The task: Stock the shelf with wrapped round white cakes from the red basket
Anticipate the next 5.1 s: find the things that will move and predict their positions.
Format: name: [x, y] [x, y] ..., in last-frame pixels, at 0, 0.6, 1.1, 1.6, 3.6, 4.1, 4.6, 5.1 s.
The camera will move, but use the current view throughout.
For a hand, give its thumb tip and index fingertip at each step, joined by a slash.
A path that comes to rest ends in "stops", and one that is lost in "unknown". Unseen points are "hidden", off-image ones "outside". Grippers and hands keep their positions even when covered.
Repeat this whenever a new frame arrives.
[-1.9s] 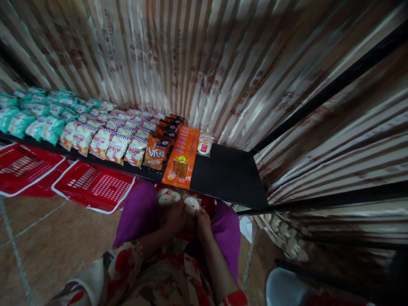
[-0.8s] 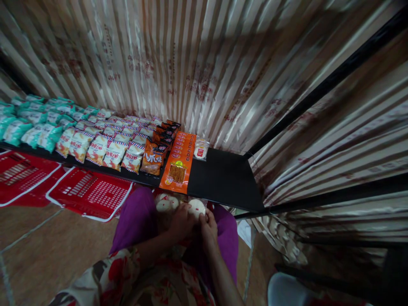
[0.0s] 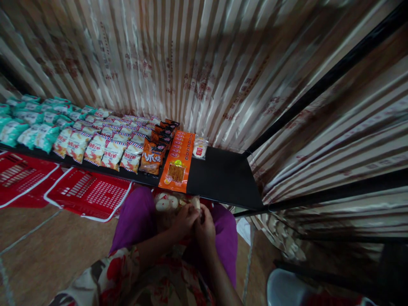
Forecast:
wrapped round white cake: [195, 204] [194, 204] [194, 202] [194, 201] [201, 192] [202, 185] [203, 182] [203, 178]
left hand: [197, 211]/[197, 209] [197, 210]/[197, 211] [197, 209]/[197, 209] [194, 204]/[194, 203] [196, 194]/[197, 189] [196, 187]/[198, 182] [195, 185]/[198, 182] [193, 183]/[197, 178]
right hand: [197, 214]/[198, 206] [197, 214]/[196, 205] [195, 216]/[196, 204] [197, 212]/[197, 202] [206, 194]/[206, 192] [208, 187]/[207, 186] [208, 184]/[208, 182] [208, 180]/[208, 180]

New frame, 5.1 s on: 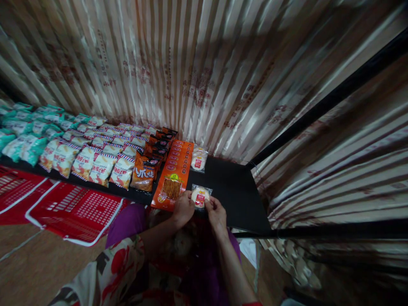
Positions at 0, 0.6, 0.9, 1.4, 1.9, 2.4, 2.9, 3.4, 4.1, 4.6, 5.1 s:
wrapped round white cake: [201, 196] [200, 191] [200, 189] [200, 185] [200, 180] [200, 176] [200, 173] [200, 170] [200, 167] stops
left hand: [189, 202]/[194, 196] [190, 196]/[193, 191] [191, 195]/[193, 189] [191, 190]/[195, 185] [192, 184]/[195, 181] [194, 181]/[196, 177] [195, 180]/[197, 175] [196, 177]/[197, 172] stops
right hand: [205, 199]/[206, 197] [205, 193]/[206, 191] [205, 190]/[205, 189] [205, 187]/[206, 185] [205, 182]/[206, 181] [205, 177]/[206, 176] [205, 175]/[205, 174] [204, 172]/[204, 171] [204, 169]/[204, 168] stops

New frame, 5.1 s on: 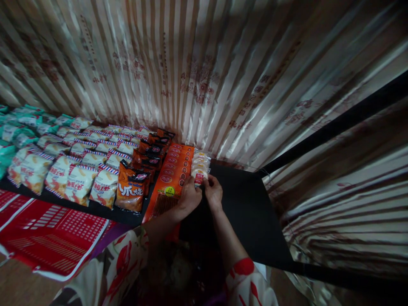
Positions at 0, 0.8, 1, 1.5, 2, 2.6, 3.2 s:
left hand: [196, 188]/[198, 181] [198, 198]/[199, 183] [198, 199]/[199, 183] [200, 198]/[200, 183] [202, 198]/[203, 184] [205, 209]/[206, 199] [205, 233]/[206, 220]
right hand: [205, 179]/[205, 176] [205, 180]/[205, 177] [205, 180]/[205, 178] [205, 181]/[208, 176] [206, 183]/[209, 178] [207, 197]/[206, 191] [204, 220]/[201, 212]

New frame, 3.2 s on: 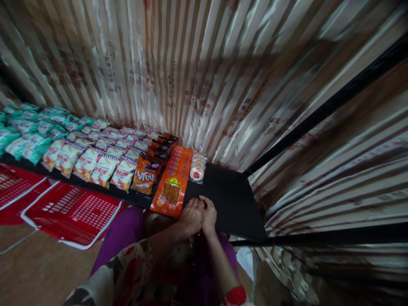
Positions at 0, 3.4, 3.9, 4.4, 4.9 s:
wrapped round white cake: hidden hidden [172, 236] [177, 241] [183, 240]
left hand: [202, 212]/[203, 204] [162, 247]/[170, 236] [170, 259]/[178, 251] [173, 267]/[181, 260] [175, 265]/[185, 256]

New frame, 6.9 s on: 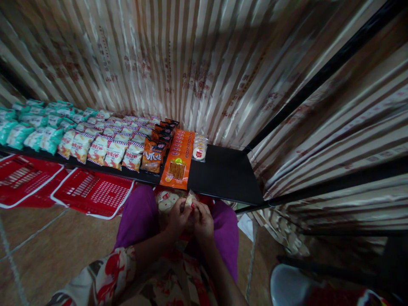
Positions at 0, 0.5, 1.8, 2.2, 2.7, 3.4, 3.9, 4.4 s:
wrapped round white cake: [190, 202] [191, 203] [196, 198] [197, 194] [199, 186] [202, 179] [202, 175] [202, 171]
left hand: [191, 205]/[190, 202] [188, 202]/[188, 200] [187, 201]/[189, 198] [188, 196]/[191, 194] [191, 188]/[193, 186] [194, 181]/[196, 180] [193, 178]/[195, 175] [194, 176]/[196, 171]
right hand: [196, 208]/[191, 202] [196, 208]/[197, 201] [200, 202]/[201, 198] [202, 196]/[203, 193] [204, 188]/[204, 185] [206, 181]/[207, 179] [207, 178]/[207, 176] [207, 174]/[207, 173]

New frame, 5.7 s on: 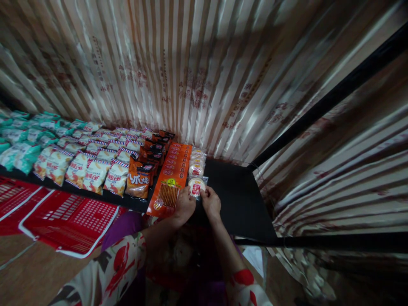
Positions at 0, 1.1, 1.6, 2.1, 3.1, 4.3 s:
wrapped round white cake: [196, 187] [196, 179] stops
left hand: [190, 196]/[191, 187] [192, 187]/[192, 178] [191, 185]/[191, 177] [191, 185]/[192, 177] [193, 190]/[196, 182] [195, 218]/[200, 213]
right hand: [203, 190]/[203, 188] [202, 182]/[203, 179] [202, 180]/[203, 178] [202, 180]/[203, 178] [201, 180]/[204, 178] [200, 210]/[197, 202]

